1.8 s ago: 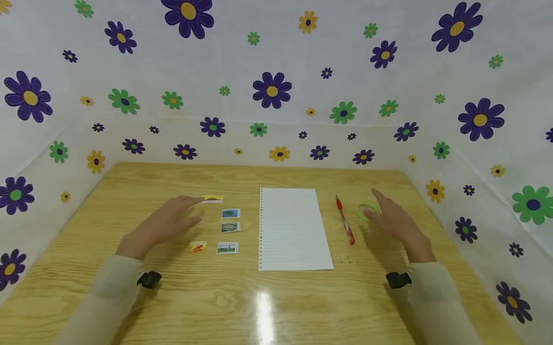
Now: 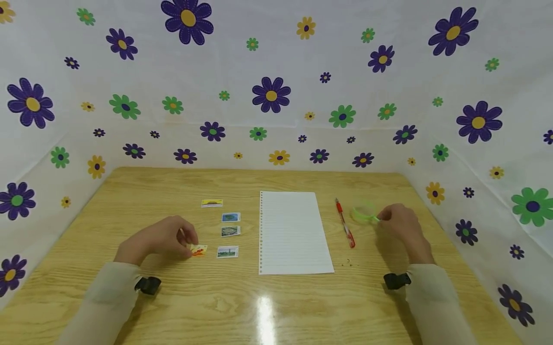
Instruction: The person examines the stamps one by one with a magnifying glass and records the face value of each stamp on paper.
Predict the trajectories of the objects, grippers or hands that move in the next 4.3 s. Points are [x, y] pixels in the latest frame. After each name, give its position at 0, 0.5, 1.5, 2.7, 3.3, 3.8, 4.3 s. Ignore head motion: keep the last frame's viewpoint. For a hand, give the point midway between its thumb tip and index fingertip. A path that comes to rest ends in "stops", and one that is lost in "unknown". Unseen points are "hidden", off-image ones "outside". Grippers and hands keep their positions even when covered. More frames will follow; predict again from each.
green magnifying glass: [372, 218] [330, 213] [270, 226] [229, 240] [216, 248] stops
right hand: [378, 221] [337, 217] [283, 227] [243, 239] [234, 244] stops

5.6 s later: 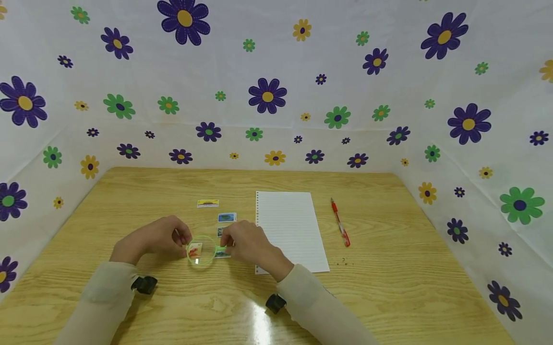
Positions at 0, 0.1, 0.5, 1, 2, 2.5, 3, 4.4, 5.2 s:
green magnifying glass: [211, 250] [211, 250] [211, 249] [211, 250] [210, 252] [215, 248] [242, 233] [308, 218] [335, 213]
right hand: [227, 248] [228, 248] [228, 247] [228, 248] [227, 249] [231, 244] [257, 232] [318, 220] [344, 216]

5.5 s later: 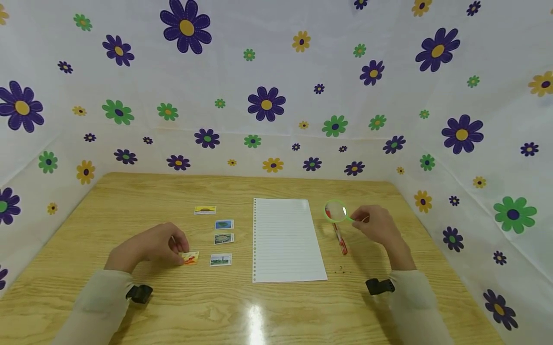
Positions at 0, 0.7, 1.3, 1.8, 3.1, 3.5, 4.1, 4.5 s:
green magnifying glass: [344, 216] [361, 217] [368, 224] [372, 227] [374, 229] stops
right hand: [351, 221] [366, 222] [376, 228] [379, 231] [379, 234] [380, 234] [378, 224] [368, 221]

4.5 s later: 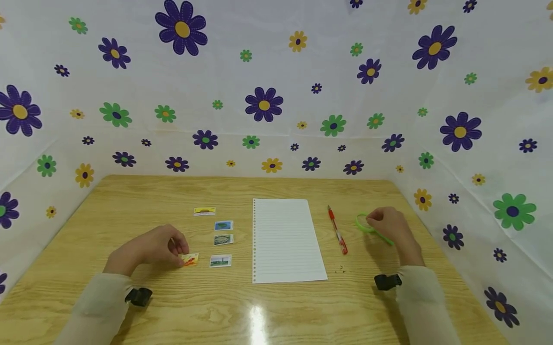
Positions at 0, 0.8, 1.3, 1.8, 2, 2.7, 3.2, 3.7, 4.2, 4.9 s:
red pen: [337, 230] [337, 230] [337, 230] [337, 230] [338, 230] [337, 233] [331, 234] [328, 233] [325, 232] [328, 212]
left hand: [189, 258] [191, 257] [214, 230] [250, 232] [257, 235] stops
right hand: [367, 220] [357, 220] [348, 217] [336, 217] [333, 218] [332, 221] [331, 222] [330, 224] [327, 223] [327, 211]

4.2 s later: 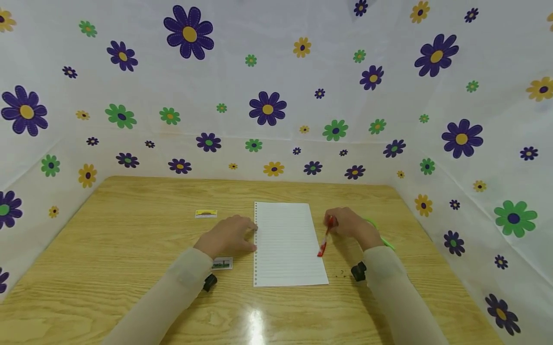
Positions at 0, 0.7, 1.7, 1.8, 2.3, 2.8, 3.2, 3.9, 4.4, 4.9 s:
red pen: [327, 236] [330, 216] [318, 193] [316, 195] [304, 198] [299, 201] [294, 203] stops
right hand: [328, 227] [328, 214] [307, 204] [305, 205] [292, 208] [282, 209] [276, 211] stops

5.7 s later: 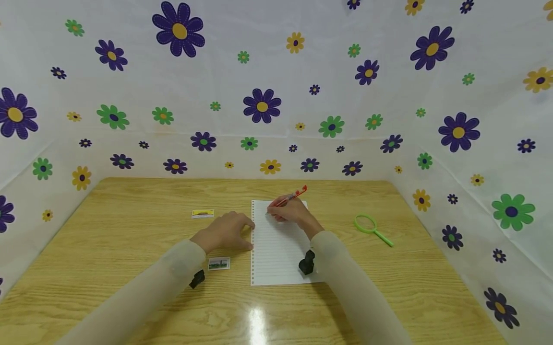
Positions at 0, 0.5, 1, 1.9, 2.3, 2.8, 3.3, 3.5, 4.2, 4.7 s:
red pen: [287, 200] [287, 201] [286, 200] [286, 201] [288, 201] [288, 200] [287, 200] [287, 201] [294, 199] [302, 202]
right hand: [271, 208] [271, 208] [271, 210] [271, 212] [272, 209] [272, 211] [272, 209] [272, 210] [276, 207] [286, 206]

